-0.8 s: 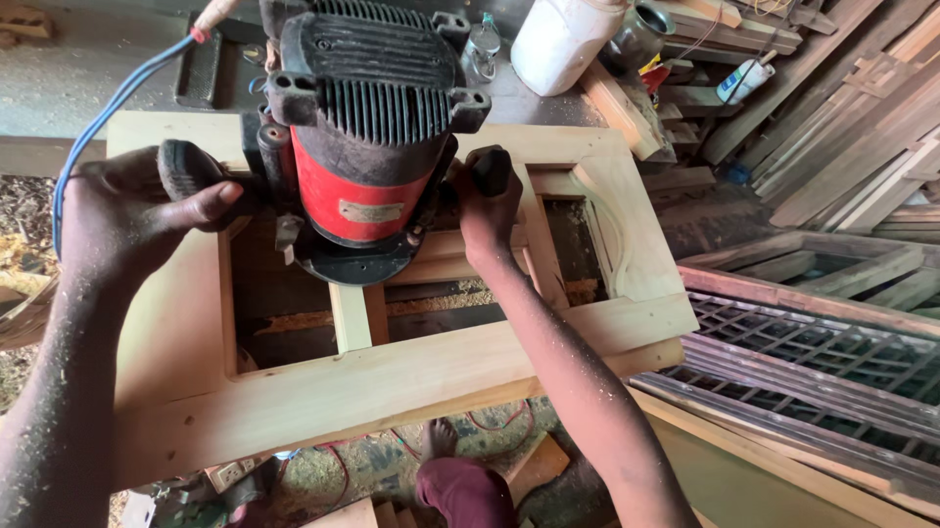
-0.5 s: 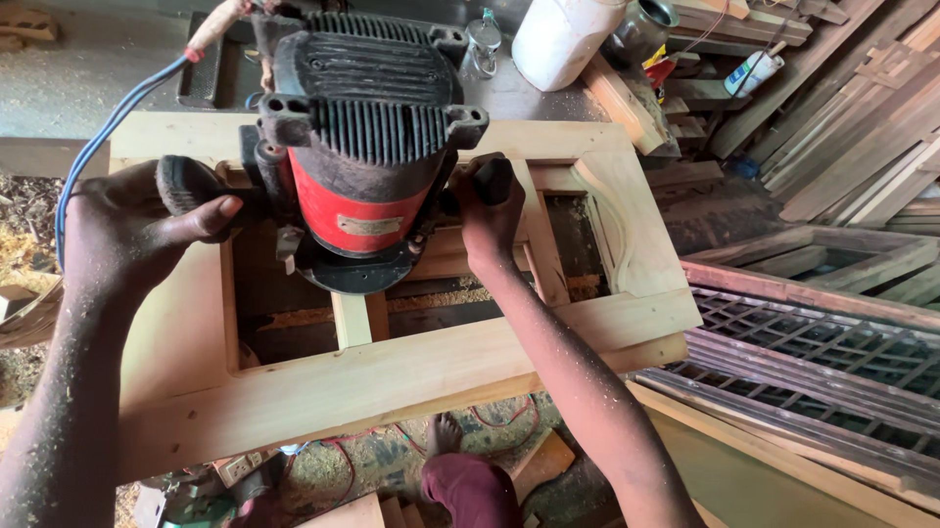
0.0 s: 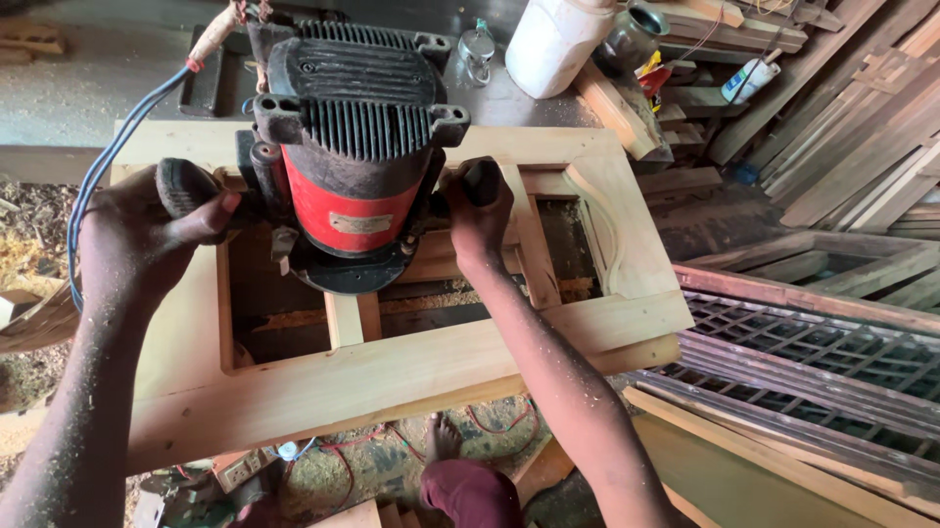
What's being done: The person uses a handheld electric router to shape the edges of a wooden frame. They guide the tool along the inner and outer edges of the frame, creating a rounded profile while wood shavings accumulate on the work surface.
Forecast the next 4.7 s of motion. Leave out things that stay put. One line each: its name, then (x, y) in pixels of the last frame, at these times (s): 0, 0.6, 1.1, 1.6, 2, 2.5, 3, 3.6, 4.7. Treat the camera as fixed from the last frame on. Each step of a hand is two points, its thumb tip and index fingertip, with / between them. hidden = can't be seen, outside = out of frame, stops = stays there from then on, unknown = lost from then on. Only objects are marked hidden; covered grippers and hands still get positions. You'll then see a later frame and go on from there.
red and black electric router: (352, 170) (439, 161) (499, 161) (533, 165) (539, 164) (530, 172) (523, 161) (526, 174) (522, 168)
left hand: (231, 200)/(215, 200) (314, 186)/(282, 185) (372, 193)/(340, 172) (404, 186)/(373, 175) (413, 187)/(377, 174) (405, 168)/(386, 145) (412, 132)/(397, 110) (397, 188)/(377, 143) (392, 182)/(374, 125)
right hand: (447, 175)/(459, 179) (505, 177)/(516, 176) (585, 162)/(602, 145) (611, 173)/(634, 153) (615, 182)/(642, 164) (608, 227)/(638, 214) (606, 245)/(625, 238) (605, 223)/(632, 216) (604, 216)/(620, 212)

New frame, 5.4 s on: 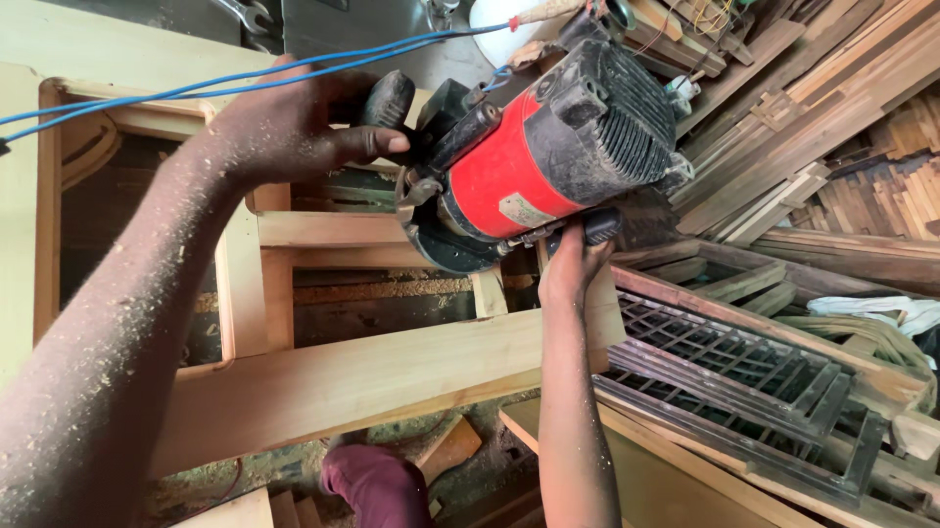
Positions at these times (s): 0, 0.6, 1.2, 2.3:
red and black electric router: (526, 157) (500, 160) (499, 153) (534, 150)
left hand: (397, 153)/(385, 98) (350, 167)/(344, 118) (345, 152)/(346, 97) (403, 144)/(393, 90)
right hand: (578, 213)/(600, 209) (561, 208)/(579, 198) (561, 206)/(577, 200) (580, 197)/(604, 197)

